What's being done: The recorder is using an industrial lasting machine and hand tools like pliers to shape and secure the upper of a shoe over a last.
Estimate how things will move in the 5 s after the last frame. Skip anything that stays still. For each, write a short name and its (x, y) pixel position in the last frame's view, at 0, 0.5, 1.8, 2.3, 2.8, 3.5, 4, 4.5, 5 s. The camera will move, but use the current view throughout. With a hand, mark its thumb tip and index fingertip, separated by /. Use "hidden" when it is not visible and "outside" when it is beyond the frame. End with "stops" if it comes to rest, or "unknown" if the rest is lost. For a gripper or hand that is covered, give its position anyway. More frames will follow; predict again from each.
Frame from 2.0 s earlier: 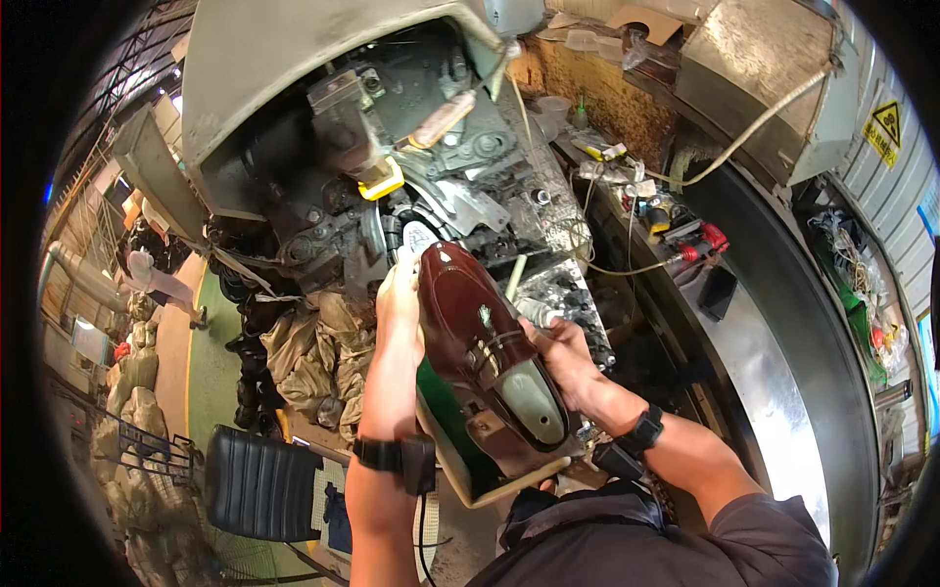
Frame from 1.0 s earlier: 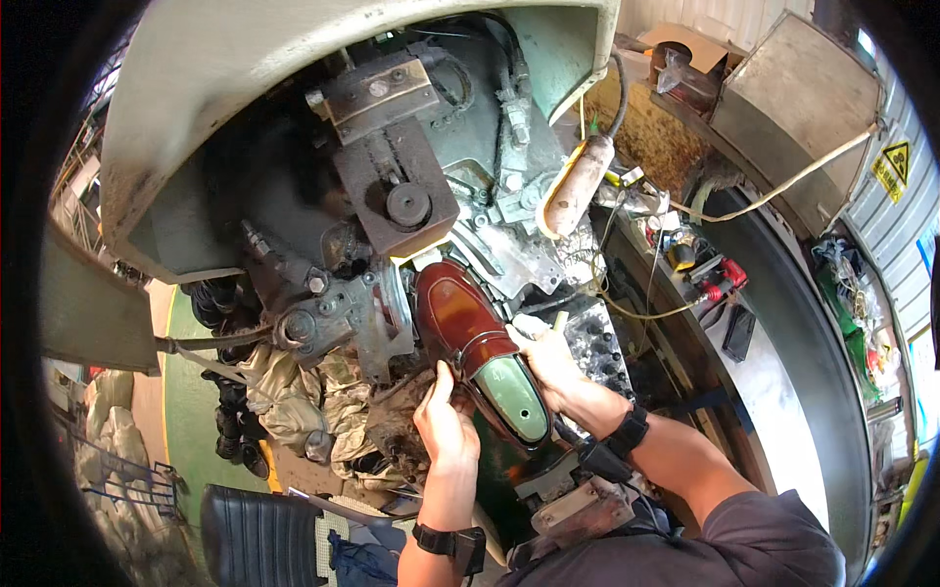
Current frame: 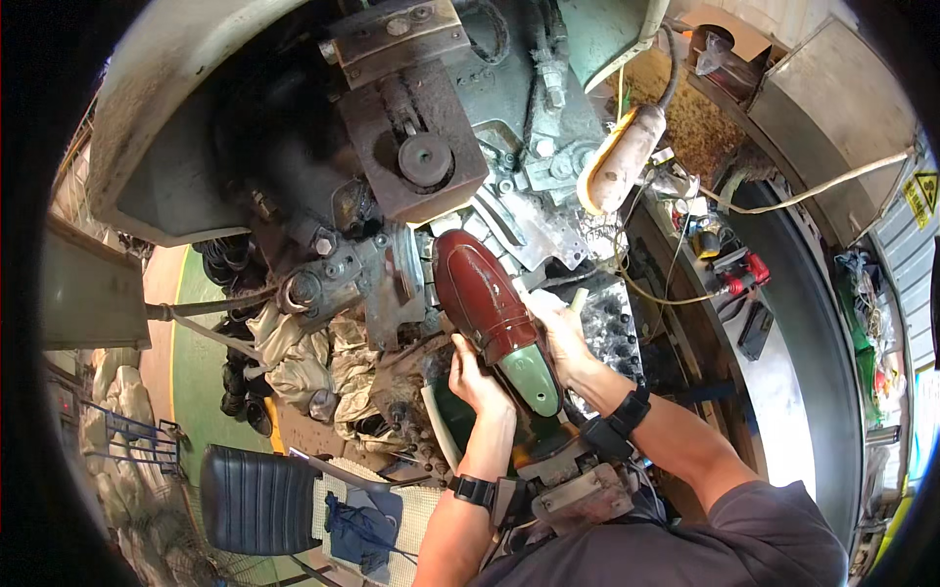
left hand: (451, 337)/(467, 325) (450, 336)/(473, 322) (416, 408)/(412, 400) (419, 473)/(415, 464) (448, 382)/(443, 364) (538, 357)/(460, 327) (541, 357)/(460, 328) stops
right hand: (528, 298)/(524, 300) (529, 299)/(523, 300) (580, 329)/(574, 334) (594, 376)/(617, 378) (585, 364)/(605, 365) (585, 369)/(605, 375) (588, 365)/(606, 371) (589, 360)/(606, 369) (589, 360)/(591, 346)

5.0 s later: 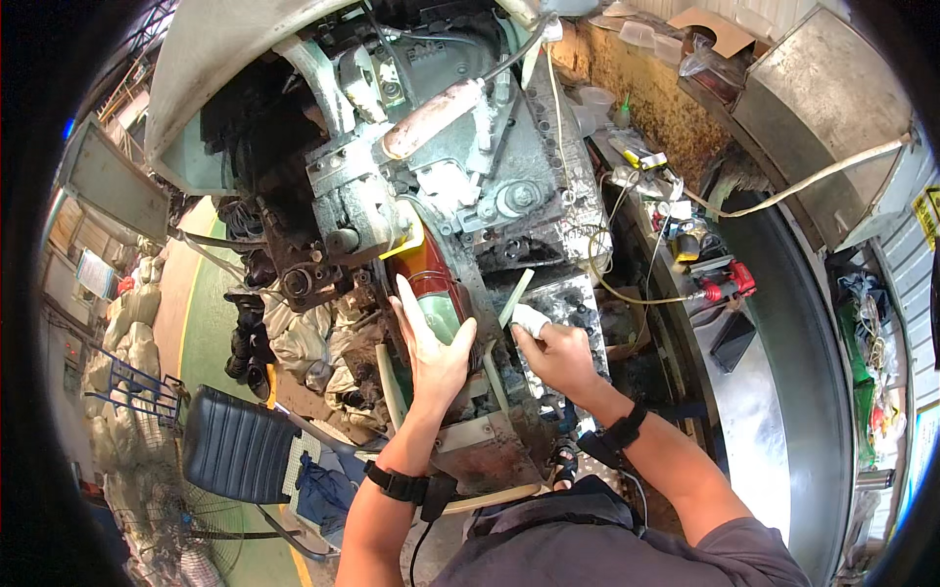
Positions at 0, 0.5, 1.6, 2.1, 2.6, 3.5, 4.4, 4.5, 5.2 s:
burgundy leather loafer on a green last: (427, 286) (428, 286) (444, 282) (462, 410) (667, 465) (789, 480) (795, 460) stops
left hand: (471, 323)/(398, 279) (470, 324)/(398, 282) (407, 362)/(396, 341) (424, 369)/(421, 321) (667, 372)/(671, 373) (779, 473)/(784, 466) (811, 451)/(804, 457) (806, 454)/(802, 457) (805, 457)/(804, 459)
right hand: (521, 334)/(526, 321) (521, 331)/(539, 345) (447, 355)/(469, 311) (519, 486)/(530, 429) (643, 548)/(713, 504) (785, 524)/(814, 489) (782, 470)/(800, 463) (783, 469)/(802, 461) (821, 445)/(810, 426)

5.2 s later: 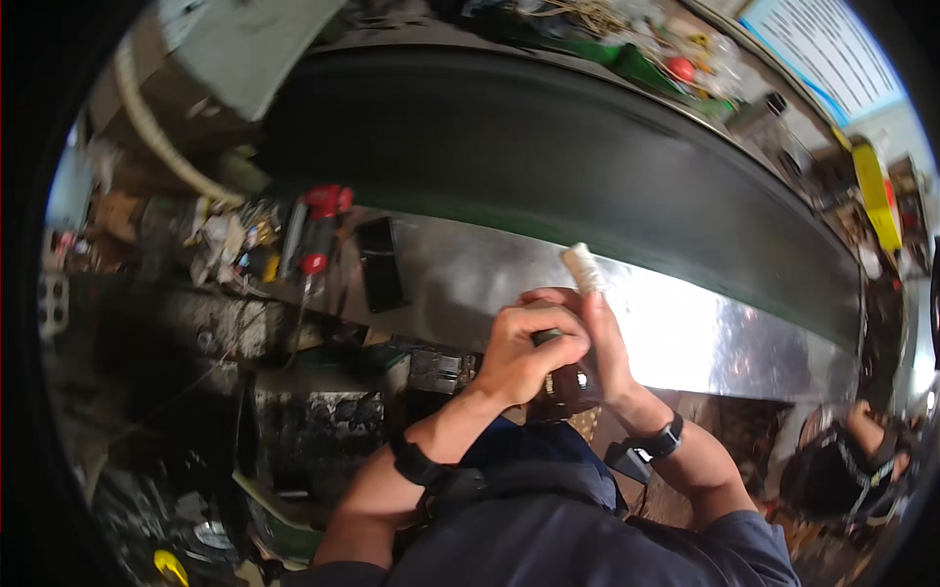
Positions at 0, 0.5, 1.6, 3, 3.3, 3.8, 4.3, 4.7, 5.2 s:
burgundy leather loafer on a green last: (562, 374) (386, 448) (473, 402) (718, 390) (716, 382) (717, 320) (717, 320) (721, 328) (724, 332)
rusty lasting pliers: (342, 264) (339, 272) (537, 203) (737, 344) (735, 326) (747, 323) (698, 354) (699, 362) (688, 375)
left hand: (577, 346)/(582, 343) (330, 445)/(358, 428) (405, 322)/(446, 339) (740, 395)/(740, 382) (736, 364)/(736, 364) (740, 280)/(735, 294) (743, 275)/(740, 287) (747, 290)/(740, 298) (742, 300)/(739, 311)
right hand: (594, 293)/(558, 266) (348, 297)/(364, 262) (540, 264)/(548, 216) (724, 396)/(720, 339) (725, 378)/(717, 325) (734, 352)/(724, 354) (705, 374)/(705, 359) (702, 380)/(719, 349) (691, 380)/(715, 341)

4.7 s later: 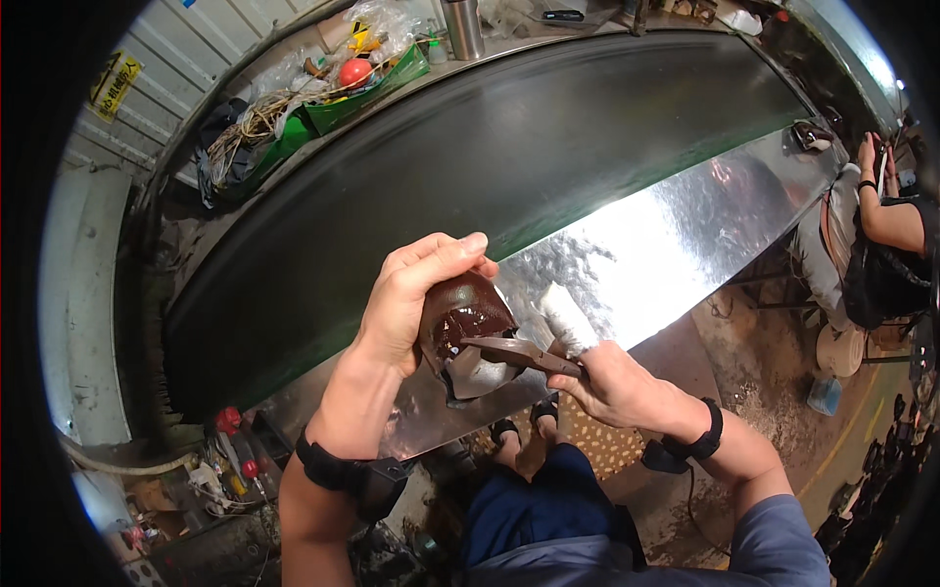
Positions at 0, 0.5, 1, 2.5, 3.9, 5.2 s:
burgundy leather loafer on a green last: (468, 332) (472, 337) (460, 313) (474, 324) (543, 312) (543, 314)
rusty lasting pliers: (536, 360) (541, 379) (528, 352) (540, 372) (541, 394) (551, 382)
left hand: (465, 249)/(481, 261) (469, 268)/(491, 278) (452, 244)/(476, 254) (460, 255)/(488, 270) (532, 351)/(517, 306) (548, 325)/(514, 293)
right hand: (547, 385)/(543, 329) (555, 380)/(528, 323) (561, 355)/(532, 296) (549, 366)/(527, 330) (531, 414)/(529, 408) (542, 396)/(539, 397)

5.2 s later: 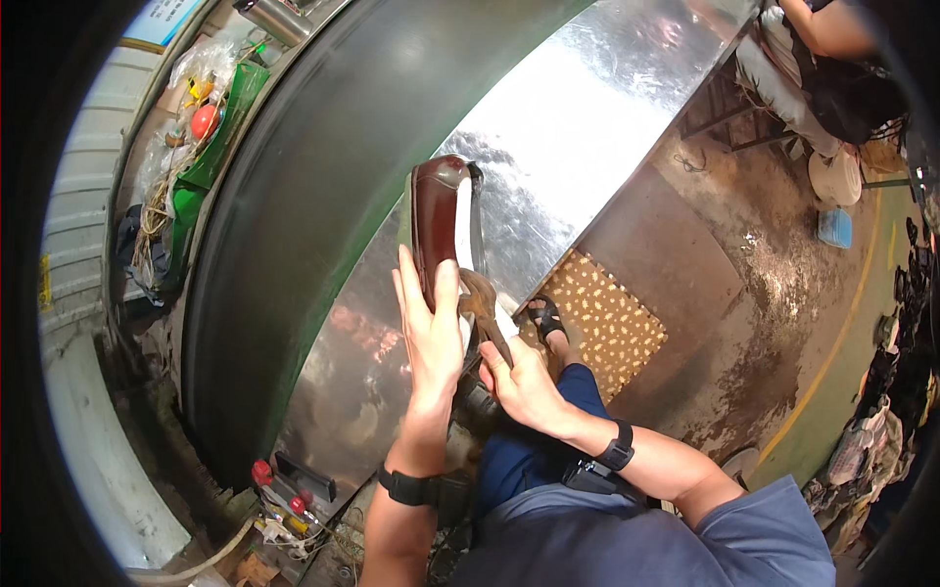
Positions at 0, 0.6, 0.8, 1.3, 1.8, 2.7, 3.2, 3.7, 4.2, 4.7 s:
burgundy leather loafer on a green last: (444, 257) (440, 280) (449, 273) (447, 268) (445, 264) (434, 267) (422, 278) (451, 285) (441, 280) (441, 280)
rusty lasting pliers: (489, 323) (496, 278) (506, 274) (518, 214) (509, 219) (479, 299) (559, 243) (554, 255) (491, 288) (483, 285)
left hand: (446, 269)/(409, 247) (451, 233)/(398, 220) (456, 218)/(399, 198) (420, 206)/(402, 196) (411, 210)/(402, 200) (402, 205)/(398, 197) (424, 271)/(373, 205) (431, 303)/(406, 251) (396, 245)/(426, 254) (401, 252)/(425, 250)
right hand: (482, 344)/(484, 343) (505, 293)/(518, 306) (510, 304)/(527, 297) (525, 238)/(514, 267) (512, 250)/(497, 289) (505, 331)/(504, 351) (542, 286)/(551, 249) (546, 281)/(542, 305) (502, 307)/(507, 327) (499, 307)/(521, 309)

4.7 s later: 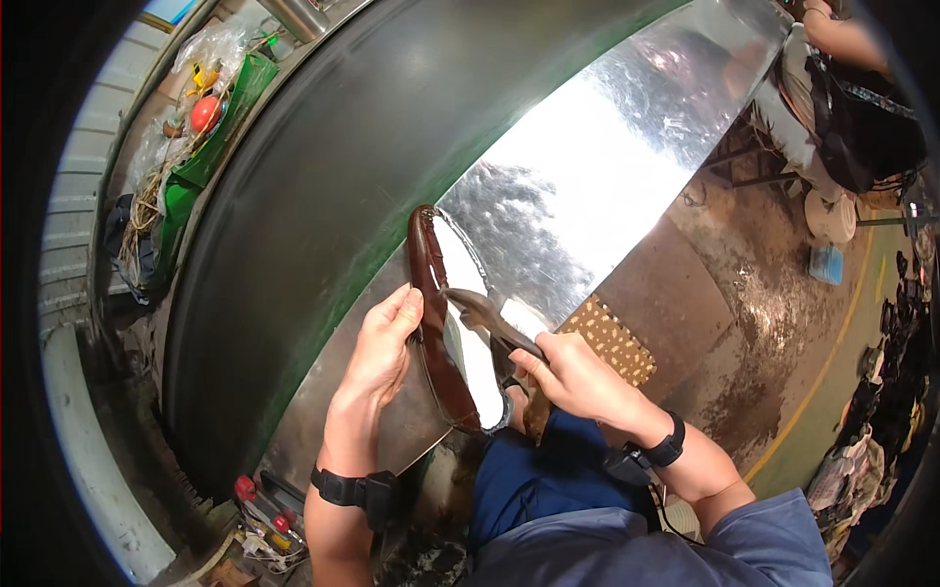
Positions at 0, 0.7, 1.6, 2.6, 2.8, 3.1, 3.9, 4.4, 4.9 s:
rusty lasting pliers: (501, 327) (511, 332) (533, 301) (513, 354) (504, 345) (509, 350) (533, 352) (539, 358) (511, 358)
left hand: (416, 287)/(439, 283) (447, 288)/(444, 286) (407, 277)/(434, 283) (408, 286)/(434, 277) (412, 297)/(434, 281) (459, 323)/(439, 285) (475, 353)/(412, 296) (454, 357)/(409, 307) (399, 318)/(414, 294)
right hand: (518, 353)/(537, 354) (522, 362)/(524, 368) (532, 333)/(536, 350) (527, 372)/(542, 370) (519, 369)/(545, 362) (515, 372)/(526, 371) (548, 393)/(555, 360) (557, 398)/(553, 376) (526, 395)/(526, 375)

